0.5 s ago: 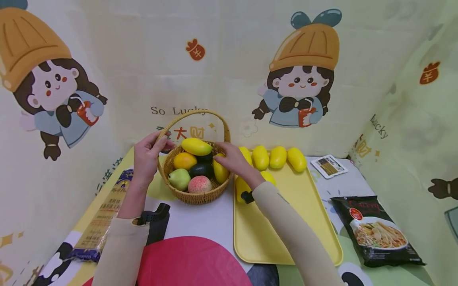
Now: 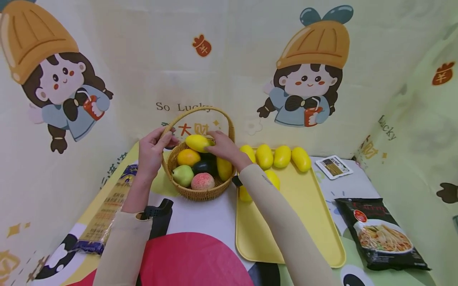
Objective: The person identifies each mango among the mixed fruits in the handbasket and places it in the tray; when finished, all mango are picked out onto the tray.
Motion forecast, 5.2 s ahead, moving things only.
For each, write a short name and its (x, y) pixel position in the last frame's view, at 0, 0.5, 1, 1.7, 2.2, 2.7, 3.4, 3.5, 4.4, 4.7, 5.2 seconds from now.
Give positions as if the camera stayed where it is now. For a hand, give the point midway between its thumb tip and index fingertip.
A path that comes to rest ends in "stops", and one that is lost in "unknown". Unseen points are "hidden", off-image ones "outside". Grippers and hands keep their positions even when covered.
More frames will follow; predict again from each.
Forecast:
yellow mango: (198, 144) (197, 142) (199, 145) (211, 151) (220, 154) (236, 160) (272, 168) (277, 170) (288, 185) stops
right hand: (204, 140) (194, 142) (199, 144) (211, 149) (220, 153) (236, 161) (275, 169) (280, 171) (289, 185) stops

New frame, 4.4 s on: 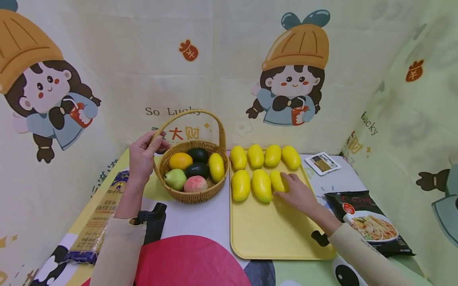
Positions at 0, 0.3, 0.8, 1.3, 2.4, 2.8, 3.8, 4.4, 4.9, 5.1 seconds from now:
yellow mango: (216, 167) (216, 167) (216, 167) (216, 167) (211, 167) (210, 163) (207, 160) (217, 157) (234, 159) (243, 159)
right hand: (280, 183) (280, 184) (278, 182) (278, 177) (210, 162) (206, 165) (207, 162) (218, 158) (234, 160) (242, 160)

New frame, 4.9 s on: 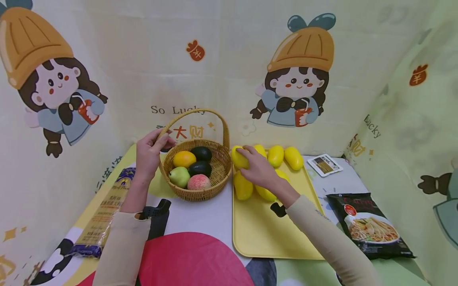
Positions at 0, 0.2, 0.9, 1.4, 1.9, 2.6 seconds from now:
yellow mango: (240, 158) (248, 157) (281, 160) (294, 170) (298, 183) (299, 186)
right hand: (238, 159) (246, 159) (279, 161) (294, 170) (299, 178) (302, 182)

